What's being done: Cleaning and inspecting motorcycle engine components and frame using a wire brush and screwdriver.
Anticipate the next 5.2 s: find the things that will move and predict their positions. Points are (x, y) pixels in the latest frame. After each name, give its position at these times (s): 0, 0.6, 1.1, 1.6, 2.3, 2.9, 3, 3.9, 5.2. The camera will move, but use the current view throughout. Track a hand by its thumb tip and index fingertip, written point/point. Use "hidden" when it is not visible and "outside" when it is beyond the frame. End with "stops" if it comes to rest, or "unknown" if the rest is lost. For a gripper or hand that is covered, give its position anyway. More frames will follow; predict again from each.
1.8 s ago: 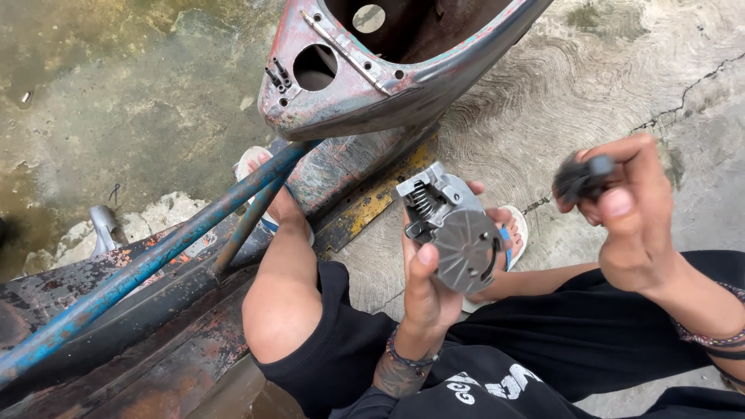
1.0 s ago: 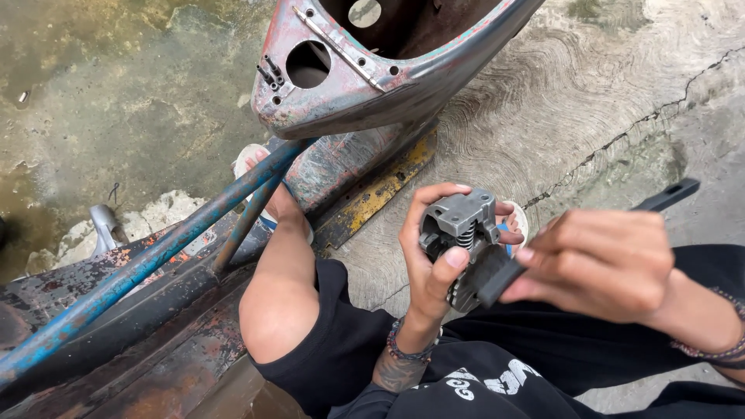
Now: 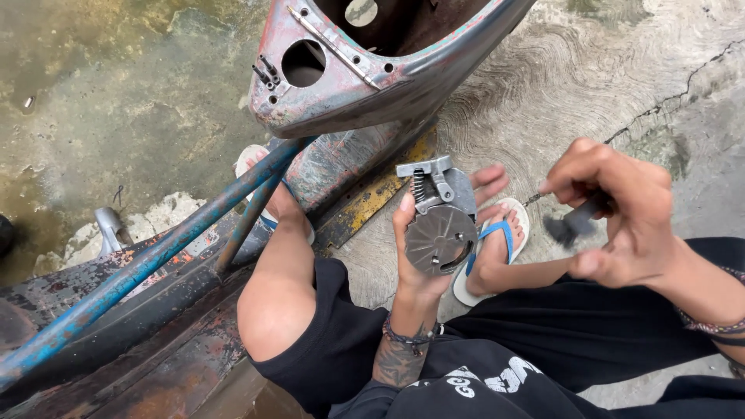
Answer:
gray metal mechanism with spring and disc: (440, 218) (482, 210) (470, 214) (488, 210) (468, 232) (463, 264) (468, 269) (455, 246) (434, 236)
black wire brush: (585, 213) (562, 233) (557, 243) (572, 236) (576, 217) (572, 191) (569, 194) (571, 199) (576, 177)
left hand: (409, 193)/(470, 163) (483, 254)/(459, 154) (493, 235)/(444, 167) (496, 273)/(442, 154) (456, 252)/(437, 172) (410, 242)/(466, 192) (402, 240)/(472, 192) (412, 249)/(438, 179) (381, 220)/(428, 175)
right hand: (566, 258)/(549, 194) (497, 270)/(506, 183) (488, 266)/(508, 219) (499, 269)/(525, 188) (556, 257)/(505, 184) (628, 180)/(525, 156) (624, 184)/(526, 161) (574, 241)/(544, 173) (558, 195)/(565, 164)

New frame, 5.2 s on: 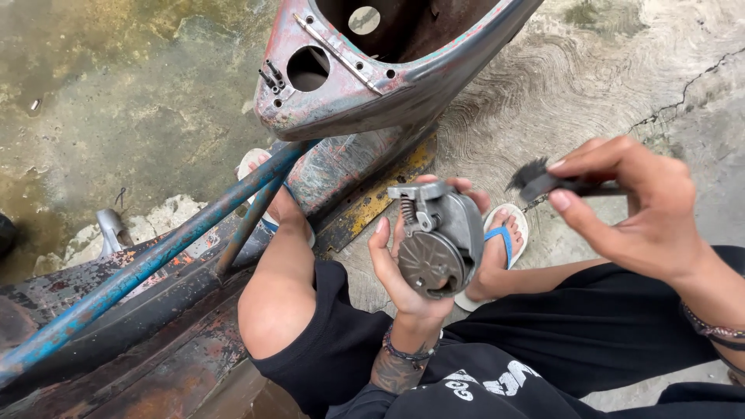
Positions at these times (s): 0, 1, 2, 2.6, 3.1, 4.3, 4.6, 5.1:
gray metal mechanism with spring and disc: (436, 237) (458, 256) (398, 238) (387, 240) (394, 239) stops
black wire brush: (576, 183) (556, 244) (494, 137) (323, 25) (327, 25) (323, 22) (321, 22) (340, 35)
steel screwdriver shaft: (338, 55) (338, 55) (338, 55) (338, 55) (338, 55) (338, 55) (318, 36) (325, 37)
left hand: (385, 221)/(432, 178) (445, 273)/(455, 212) (354, 234)/(378, 183) (344, 239)/(368, 185) (351, 237)/(372, 182) stops
right hand: (558, 200)/(565, 170) (532, 265)/(526, 247) (484, 147)/(477, 106) (313, 27)/(316, 13) (319, 40)/(323, 24) (315, 36)/(324, 25) (322, 45)/(325, 25) (315, 38)/(328, 39)

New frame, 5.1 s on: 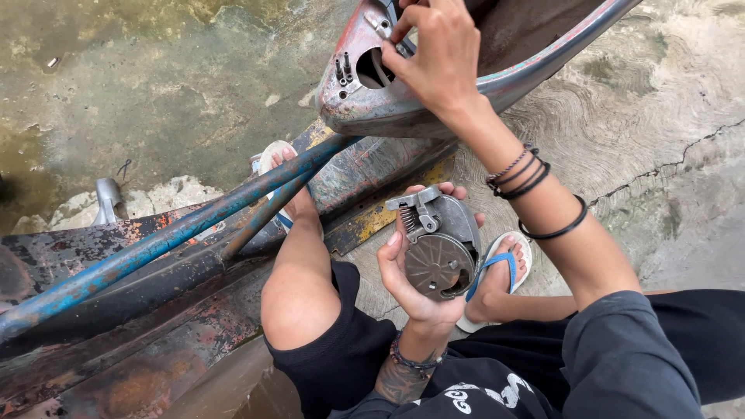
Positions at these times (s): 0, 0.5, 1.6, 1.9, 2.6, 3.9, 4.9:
gray metal mechanism with spring and disc: (436, 242) (456, 242) (527, 273) (540, 274) (548, 278) stops
steel screwdriver shaft: (398, 44) (551, 63) (678, 349) (681, 359) (690, 356) (691, 365) (687, 367)
left hand: (397, 236)/(424, 185) (409, 229)/(435, 183) (537, 322)/(514, 214) (554, 320)/(529, 217) (570, 327)/(532, 226) (573, 329)/(528, 222) (576, 335)/(532, 227)
right hand: (388, 43)/(400, 47) (590, 7)/(577, 0) (596, 323)/(589, 302) (577, 328)/(591, 318) (583, 322)/(613, 330) (577, 329)/(599, 333) (576, 327)/(601, 331)

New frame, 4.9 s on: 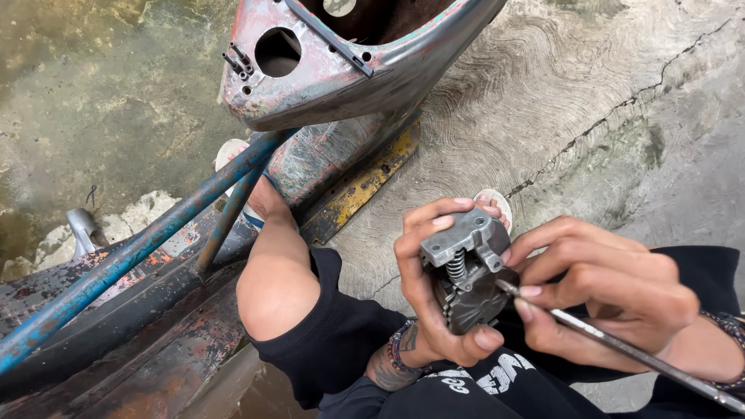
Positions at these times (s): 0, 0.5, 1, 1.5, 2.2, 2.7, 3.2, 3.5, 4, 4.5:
gray metal mechanism with spring and disc: (468, 270) (467, 267) (462, 264) (461, 267) (460, 262) (460, 267) (462, 267) (461, 265) (454, 262) (455, 263)
left hand: (497, 333)/(450, 216) (500, 334)/(450, 216) (486, 329)/(442, 216) (431, 327)/(449, 219) (435, 318)/(445, 212) (435, 318)/(446, 216) (439, 324)/(448, 215) (437, 319)/(445, 215) (437, 310)/(434, 213) (437, 314)/(439, 214)
right hand: (521, 309)/(545, 310) (521, 306)/(550, 309) (511, 316)/(536, 318) (508, 318)/(531, 320) (512, 302)/(538, 304) (508, 310)/(535, 314) (517, 301)/(550, 307) (514, 297)/(543, 303) (500, 311)/(522, 310) (501, 313)/(524, 315)

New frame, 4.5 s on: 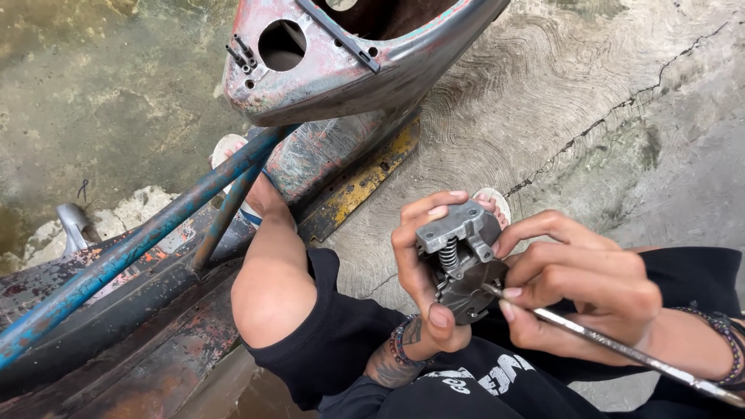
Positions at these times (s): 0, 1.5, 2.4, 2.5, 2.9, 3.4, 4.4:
steel screwdriver shaft: (613, 345) (613, 319) (613, 316) (612, 326) (611, 324) (613, 325) (610, 333)
left hand: (444, 310)/(444, 210) (436, 295)/(461, 204) (434, 297)/(465, 206) (433, 294)/(465, 206) (434, 291)/(465, 205) (436, 294)/(466, 208) (432, 290)/(467, 206)
right hand: (505, 310)/(528, 312) (514, 295)/(526, 288) (519, 291)/(541, 290) (514, 299)/(534, 299) (510, 299)/(533, 298) (513, 296)/(536, 297) (503, 305)/(528, 304)

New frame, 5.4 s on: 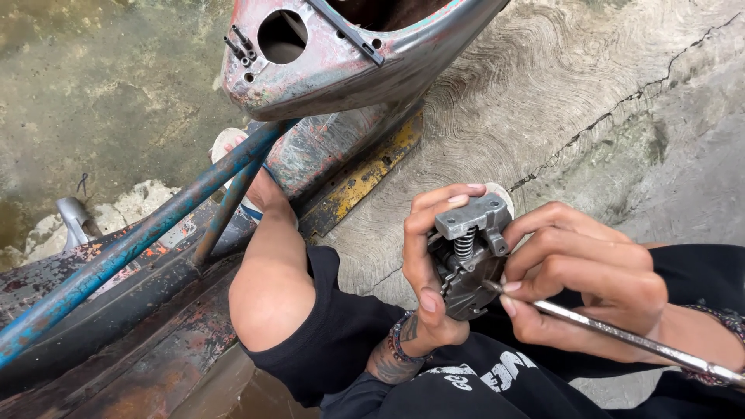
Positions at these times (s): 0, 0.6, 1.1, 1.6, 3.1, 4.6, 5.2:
steel screwdriver shaft: (615, 333) (621, 333) (616, 337) (619, 339) (619, 308) (611, 321) (606, 323)
left hand: (427, 293)/(465, 201) (429, 293)/(465, 204) (430, 292)/(466, 205) (432, 293)/(468, 202) (438, 257)/(456, 175) (465, 275)/(474, 193) (456, 271)/(465, 188)
right hand: (507, 306)/(526, 305) (508, 305)/(532, 304) (504, 308)/(531, 308) (505, 306)/(532, 307) (522, 289)/(536, 269) (525, 302)/(535, 292) (515, 305)/(529, 295)

